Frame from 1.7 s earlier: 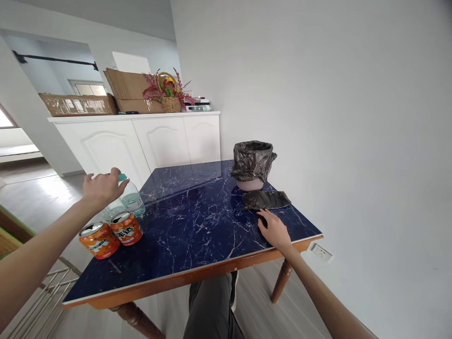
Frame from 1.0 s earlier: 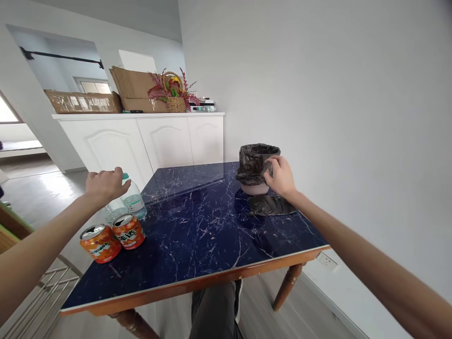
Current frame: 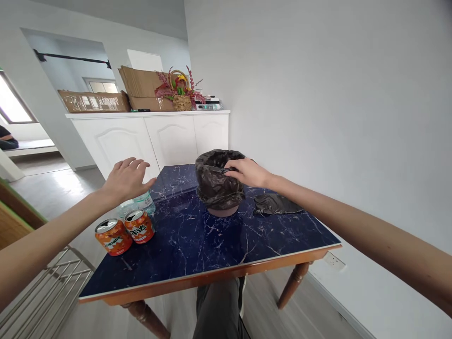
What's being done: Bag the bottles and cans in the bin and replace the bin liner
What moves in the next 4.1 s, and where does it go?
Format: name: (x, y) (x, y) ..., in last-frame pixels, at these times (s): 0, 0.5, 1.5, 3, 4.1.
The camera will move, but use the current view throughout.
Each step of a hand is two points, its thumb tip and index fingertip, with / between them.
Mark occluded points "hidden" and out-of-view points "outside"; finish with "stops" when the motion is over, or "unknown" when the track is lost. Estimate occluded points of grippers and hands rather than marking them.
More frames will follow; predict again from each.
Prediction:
pink waste bin: (222, 186) (214, 202) stops
black bin liner: (220, 179) (218, 189) stops
clear bottle with teal cap: (144, 202) (144, 202) (201, 162) (193, 176) hidden
clear bottle with teal cap: (128, 207) (128, 207) (128, 207) (128, 207) (213, 164)
left hand: (155, 178)/(148, 165) (144, 176)/(135, 173) (204, 150)/(203, 140) (155, 161)/(150, 159) (214, 152)/(213, 147)
right hand: (226, 172)/(224, 174) (244, 182)/(238, 170) (273, 217)/(270, 215) stops

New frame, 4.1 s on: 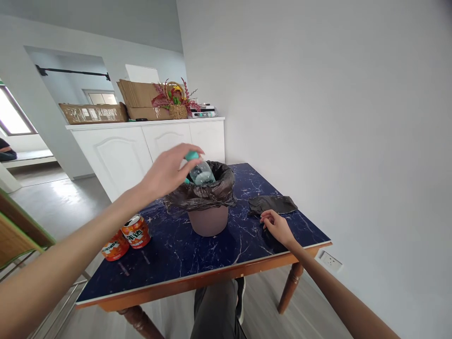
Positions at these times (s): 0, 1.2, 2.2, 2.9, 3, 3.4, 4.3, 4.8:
black bin liner: (205, 191) (205, 191) (214, 188) stops
orange soda can: (136, 232) (143, 234) (200, 174) (205, 182) (205, 182) (205, 182) hidden hidden
orange soda can: (114, 245) (114, 245) (114, 245) (113, 244) (113, 246) (133, 172) (198, 174) (201, 175)
left hand: (202, 159)/(202, 155) (152, 229)/(153, 213) (206, 169)/(201, 161) (117, 244)/(113, 226) (119, 244)/(113, 226) (142, 179)/(104, 160) (193, 171)/(190, 159) (192, 162)/(189, 162)
right hand: (265, 219)/(262, 218) (243, 198)/(245, 179) (223, 212)/(220, 212) (249, 237)/(246, 237) stops

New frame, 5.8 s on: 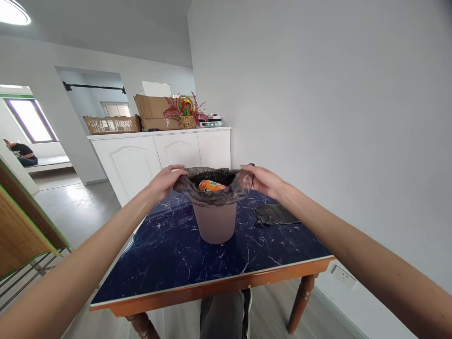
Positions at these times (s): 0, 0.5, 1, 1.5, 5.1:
black bin liner: (213, 187) (212, 164) (195, 126) hidden (229, 334)
left hand: (191, 173)/(186, 167) (187, 142)/(184, 140) (118, 71)/(111, 62) (37, 135)/(42, 136) outside
right hand: (238, 167)/(242, 172) (244, 122)/(244, 128) (264, 63)/(259, 79) (247, 112)/(253, 122) unknown

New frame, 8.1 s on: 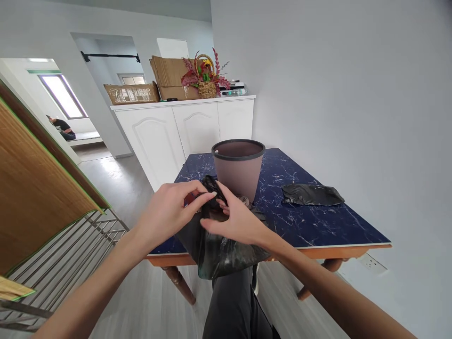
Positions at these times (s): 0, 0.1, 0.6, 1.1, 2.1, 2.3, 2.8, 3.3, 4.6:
black bin liner: (222, 237) (225, 243) (241, 235) (248, 236) (248, 240) (244, 240) (237, 233) (233, 237) (336, 174)
left hand: (214, 196)/(208, 205) (221, 202)/(220, 209) (229, 224)/(206, 181) (221, 219)/(224, 216) (235, 197)/(239, 209) (231, 198)/(234, 202) (207, 195)/(210, 199) (204, 199)/(209, 202) (208, 210)/(209, 220)
right hand: (202, 218)/(200, 194) (198, 221)/(195, 200) (219, 186)/(208, 196) (227, 196)/(231, 217) (242, 208)/(231, 211) (237, 216)/(223, 214) (251, 241)/(238, 240) (228, 244)/(225, 230) (338, 139)/(349, 143)

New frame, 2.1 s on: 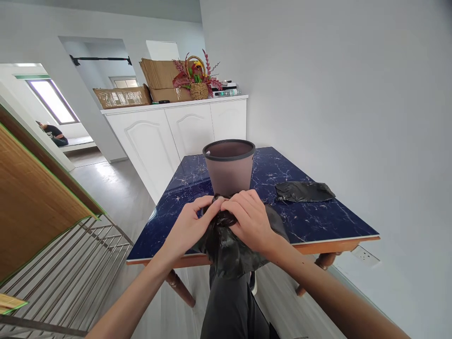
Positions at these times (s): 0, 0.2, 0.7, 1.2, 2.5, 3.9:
black bin liner: (237, 240) (233, 241) (227, 234) (224, 238) (325, 172) (280, 162)
left hand: (222, 198)/(228, 210) (219, 199)/(224, 203) (198, 198)/(201, 201) (195, 202)/(200, 204) (201, 212)/(203, 221) (203, 216)/(204, 222)
right hand: (232, 209)/(220, 212) (226, 217)/(212, 215) (240, 241)/(227, 241) (219, 245)/(216, 231) (322, 137)/(333, 141) (265, 193)/(261, 192)

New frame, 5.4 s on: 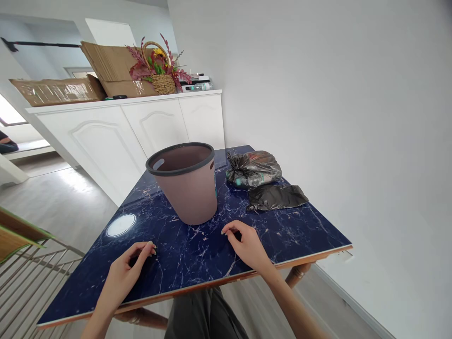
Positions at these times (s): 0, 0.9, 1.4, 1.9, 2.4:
folded black trash bag: (277, 197) (277, 196) (263, 198) (257, 220) (264, 216)
right hand: (229, 230)/(223, 233) (260, 218)/(257, 211) (260, 219)/(250, 213) (272, 189)/(262, 190) (257, 231)/(255, 216)

